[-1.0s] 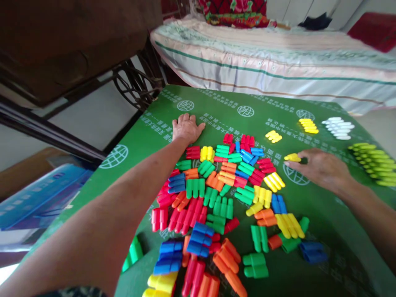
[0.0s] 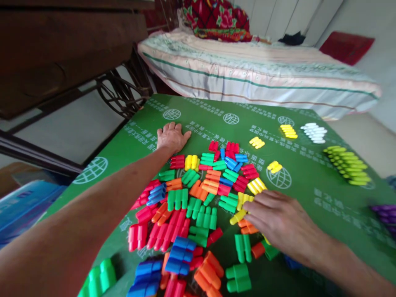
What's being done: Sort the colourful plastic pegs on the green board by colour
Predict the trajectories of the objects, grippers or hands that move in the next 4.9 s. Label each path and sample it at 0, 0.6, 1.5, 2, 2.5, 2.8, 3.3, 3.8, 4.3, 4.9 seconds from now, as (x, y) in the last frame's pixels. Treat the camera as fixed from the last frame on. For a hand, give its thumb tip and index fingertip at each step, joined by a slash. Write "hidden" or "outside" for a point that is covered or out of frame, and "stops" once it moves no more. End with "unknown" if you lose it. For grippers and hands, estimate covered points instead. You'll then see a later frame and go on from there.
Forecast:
yellow single peg: (238, 217) (227, 218) (284, 168) (282, 163) (286, 159) (287, 155) (285, 123) (284, 123) (284, 123) hidden
right hand: (249, 212)/(251, 216) (234, 214)/(238, 216) (286, 169)/(290, 173) (286, 164)/(285, 168) (282, 161)/(290, 163) (283, 154)/(289, 156) (281, 123)/(287, 126) (279, 123)/(285, 127) (279, 122)/(285, 127) (279, 123)/(279, 127)

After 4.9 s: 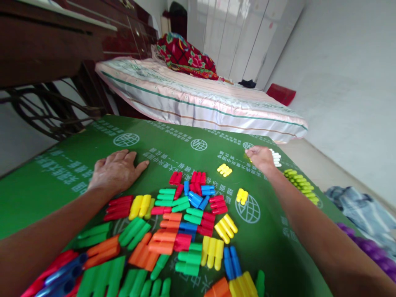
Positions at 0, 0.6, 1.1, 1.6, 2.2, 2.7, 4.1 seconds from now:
small yellow peg block: (225, 170) (235, 162) (256, 153) (254, 154) (254, 155) hidden hidden
right hand: (246, 152)/(246, 155) (235, 169)/(240, 167) (254, 157)/(260, 160) stops

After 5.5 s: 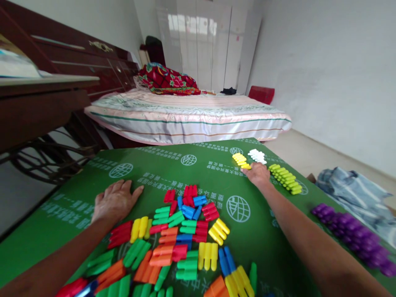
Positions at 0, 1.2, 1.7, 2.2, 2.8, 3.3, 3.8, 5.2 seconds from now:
yellow triple peg: (219, 231) (219, 231) (219, 231) (219, 231) (221, 233) (229, 235) (248, 165) (246, 165)
right hand: (242, 169)/(250, 171) (241, 168)/(249, 169) (243, 169)/(250, 168) (250, 196)/(249, 192) (231, 239)/(221, 234) (237, 245)/(231, 230) (247, 170)/(254, 170) (244, 164)/(251, 168)

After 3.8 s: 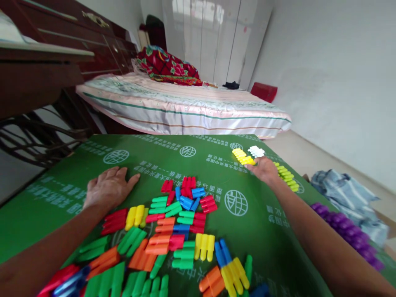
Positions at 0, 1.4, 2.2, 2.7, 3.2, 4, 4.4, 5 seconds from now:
yellow triple peg: (235, 276) (235, 276) (235, 276) (237, 280) (246, 285) (256, 215) (255, 192) (242, 146)
right hand: (246, 165)/(253, 166) (243, 160)/(250, 164) (243, 207)/(240, 205) (245, 290)/(236, 273) outside/(245, 282) (261, 224)/(260, 216) (256, 199)/(258, 193) (240, 151)/(246, 152)

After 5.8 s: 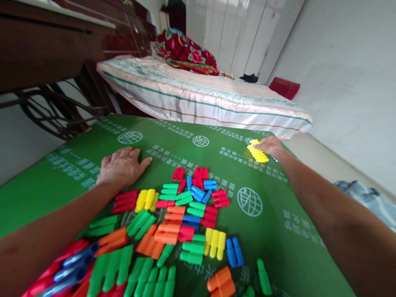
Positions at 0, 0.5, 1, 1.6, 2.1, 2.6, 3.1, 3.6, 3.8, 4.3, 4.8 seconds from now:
right hand: (253, 148)/(258, 149) (253, 148)/(259, 150) (254, 148)/(259, 149) (255, 147)/(259, 149) (259, 143)/(262, 145) (253, 147)/(259, 143) (253, 147)/(257, 145) (253, 147)/(257, 144) (253, 147)/(257, 142) (254, 145)/(260, 141) (175, 192)/(176, 184)

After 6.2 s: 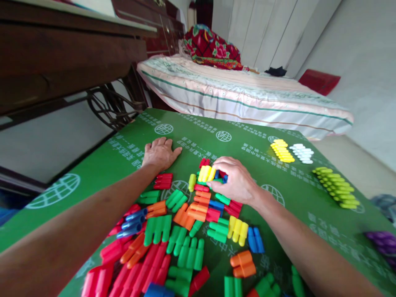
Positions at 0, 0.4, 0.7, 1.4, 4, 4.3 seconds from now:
yellow triple peg: (207, 174) (231, 179) (232, 180) (234, 182) (226, 181) (226, 181)
right hand: (210, 182)/(210, 177) (235, 188)/(233, 181) (235, 189)/(234, 182) (237, 192)/(236, 184) (335, 170)/(336, 171) (296, 184)/(292, 177)

